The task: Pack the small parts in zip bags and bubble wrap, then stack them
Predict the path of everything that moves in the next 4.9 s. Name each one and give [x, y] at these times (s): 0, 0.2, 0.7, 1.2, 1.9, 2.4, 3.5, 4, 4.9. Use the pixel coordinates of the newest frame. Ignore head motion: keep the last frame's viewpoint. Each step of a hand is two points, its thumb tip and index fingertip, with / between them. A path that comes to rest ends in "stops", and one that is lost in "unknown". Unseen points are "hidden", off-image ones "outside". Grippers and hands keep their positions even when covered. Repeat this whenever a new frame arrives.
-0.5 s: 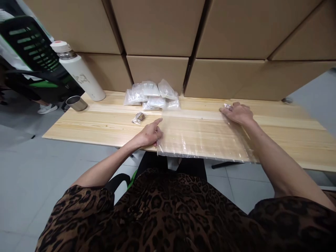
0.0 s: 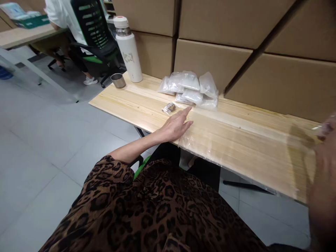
large clear plastic wrap bag: [236, 148] [236, 148] [236, 148] [236, 148] [236, 148] [236, 148] [236, 148] [249, 155] [247, 153]
small bag of brass-colored parts: [169, 109] [174, 110] [197, 115] [227, 152] [224, 158] [224, 158] [244, 135] [244, 148] [233, 129]
small purplish zip bag: [267, 127] [261, 129] [240, 138] [234, 152] [226, 156] [225, 155] [245, 132] [245, 145] [234, 128]
left hand: [189, 121]/[190, 106] [174, 111]/[173, 100] [199, 122]/[193, 110] [222, 156]/[222, 145] [225, 163]/[225, 156] [222, 168]/[217, 150] [205, 137]/[197, 127] [201, 138]/[208, 123] [202, 131]/[195, 129]

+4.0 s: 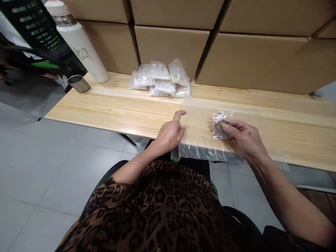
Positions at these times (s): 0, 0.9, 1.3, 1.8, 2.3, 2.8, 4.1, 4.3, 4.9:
large clear plastic wrap bag: [226, 133] [225, 132] [227, 132] [237, 135] [232, 137] [232, 137] [237, 119] [231, 116] [223, 113]
small bag of brass-colored parts: [220, 127] [209, 112] [209, 111] hidden hidden hidden hidden hidden hidden
small purplish zip bag: [221, 125] [210, 111] [209, 111] hidden hidden hidden hidden hidden hidden
left hand: [182, 128]/[185, 112] [182, 121]/[176, 120] [178, 118]/[178, 122] [217, 107]/[213, 112] [216, 114]/[220, 115] [208, 109]/[207, 101] [233, 103]/[229, 101] [225, 101]/[219, 100] [228, 114]/[226, 102]
right hand: [220, 124]/[223, 122] [206, 109]/[221, 105] [209, 107]/[217, 109] [209, 107]/[216, 110] [240, 97]/[236, 99] [220, 105]/[218, 110] [226, 114]/[219, 108] [220, 109]/[218, 88] [216, 123]/[213, 104]

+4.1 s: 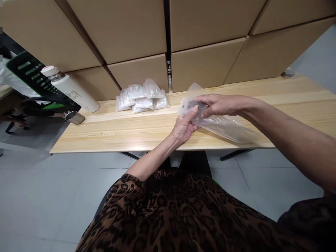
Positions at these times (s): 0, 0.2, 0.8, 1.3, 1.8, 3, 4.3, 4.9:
large clear plastic wrap bag: [213, 118] [207, 116] [196, 115] [181, 117] [191, 133] [176, 113] [191, 133] [178, 123]
left hand: [198, 107]/[197, 105] [192, 106]/[189, 106] [187, 119]/[189, 107] [178, 134]/[178, 104] [177, 116]/[177, 117] [144, 112]/[140, 105] [180, 152]/[184, 134] [174, 118]/[176, 120]
right hand: [195, 117]/[189, 112] [191, 113]/[185, 96] [189, 126]/[181, 112] [190, 130]/[176, 120] [178, 130]/[182, 125] [195, 120]/[199, 124] [179, 142]/[184, 138] [194, 126]/[192, 123]

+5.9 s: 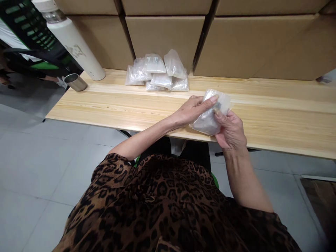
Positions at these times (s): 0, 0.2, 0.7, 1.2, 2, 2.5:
large clear plastic wrap bag: [212, 113] [222, 108] [222, 103] [211, 89] [199, 85] [195, 84]
left hand: [226, 96]/[215, 108] [217, 110]/[205, 108] [215, 112]/[196, 115] [201, 100]/[193, 91] [199, 100]/[198, 90] [180, 76]/[175, 67]
right hand: [213, 110]/[215, 107] [226, 105]/[226, 101] [227, 99]/[228, 98] [214, 78]/[218, 81] [195, 81]/[191, 79] [195, 82]/[191, 78]

